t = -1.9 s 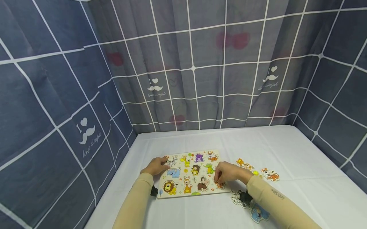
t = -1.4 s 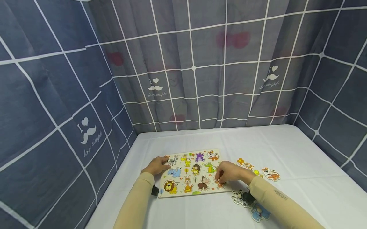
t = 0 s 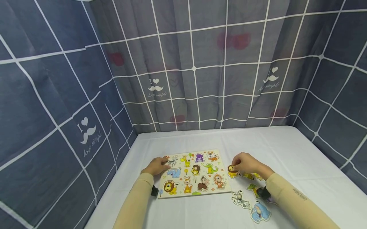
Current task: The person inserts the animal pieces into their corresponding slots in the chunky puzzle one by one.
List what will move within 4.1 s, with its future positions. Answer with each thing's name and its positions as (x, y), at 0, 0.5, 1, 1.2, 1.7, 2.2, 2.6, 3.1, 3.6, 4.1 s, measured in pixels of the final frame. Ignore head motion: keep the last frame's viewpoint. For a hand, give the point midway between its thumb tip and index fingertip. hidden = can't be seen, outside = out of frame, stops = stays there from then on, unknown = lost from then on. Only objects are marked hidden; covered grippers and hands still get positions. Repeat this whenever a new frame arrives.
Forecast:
orange kangaroo puzzle piece: (243, 163) (243, 163) (243, 163) (243, 163) (242, 163) (242, 163) (243, 164) (240, 163) (234, 164) (228, 167)
right hand: (233, 170) (240, 165) (246, 163) (246, 164) (245, 166) (246, 166) (246, 166) (243, 165) (237, 165) (229, 166)

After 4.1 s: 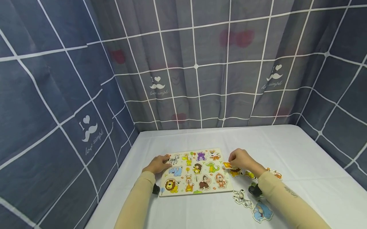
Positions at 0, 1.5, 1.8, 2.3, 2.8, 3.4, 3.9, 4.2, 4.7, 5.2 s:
orange kangaroo puzzle piece: (230, 166) (219, 172) (217, 173) (212, 174) (209, 176) (205, 179) (201, 181) (197, 182) (193, 184) (191, 185)
right hand: (231, 166) (216, 170) (215, 170) (210, 171) (206, 174) (203, 176) (197, 178) (194, 180) (190, 182) (188, 184)

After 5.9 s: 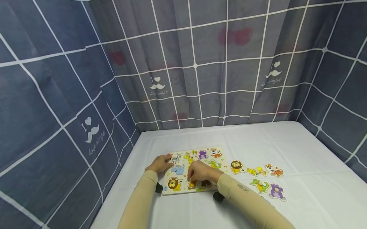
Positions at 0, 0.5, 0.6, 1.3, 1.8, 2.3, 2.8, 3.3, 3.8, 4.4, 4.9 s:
right hand: (188, 183) (188, 184) (188, 184) (188, 184) (197, 175) (207, 169) (213, 166) (219, 165) (226, 164) (234, 164) (235, 167)

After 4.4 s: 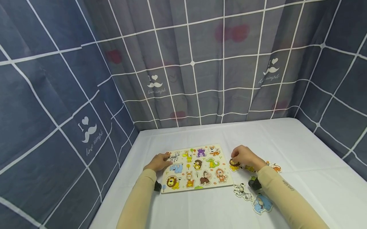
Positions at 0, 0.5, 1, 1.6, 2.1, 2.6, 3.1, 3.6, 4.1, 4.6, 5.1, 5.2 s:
lion puzzle piece: (235, 165) (234, 165) (234, 166) (234, 166) (233, 166) (233, 165) (233, 165) (227, 162) (218, 159) (209, 159) (205, 160) (204, 161)
right hand: (233, 162) (233, 164) (233, 166) (234, 166) (233, 165) (232, 164) (232, 163) (227, 162) (218, 160) (208, 160) (205, 161) (204, 161)

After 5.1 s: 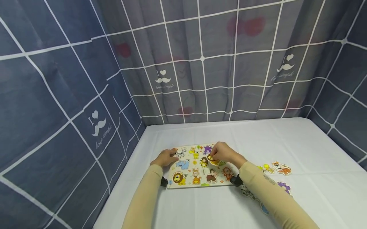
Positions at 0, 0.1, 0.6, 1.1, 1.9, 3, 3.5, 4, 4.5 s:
lion puzzle piece: (214, 160) (213, 160) (207, 162) (204, 164) (196, 168) (187, 172) (184, 175) (181, 177) (181, 179)
right hand: (212, 159) (211, 159) (205, 161) (201, 163) (192, 168) (184, 172) (181, 175) (178, 177) (178, 179)

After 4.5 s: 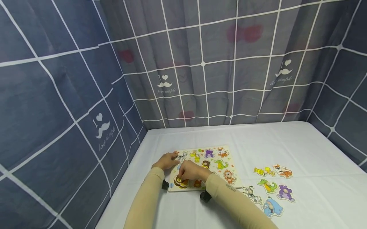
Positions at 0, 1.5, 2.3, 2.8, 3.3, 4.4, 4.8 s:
right hand: (179, 181) (178, 184) (186, 175) (198, 169) (216, 166) (245, 167) (257, 168)

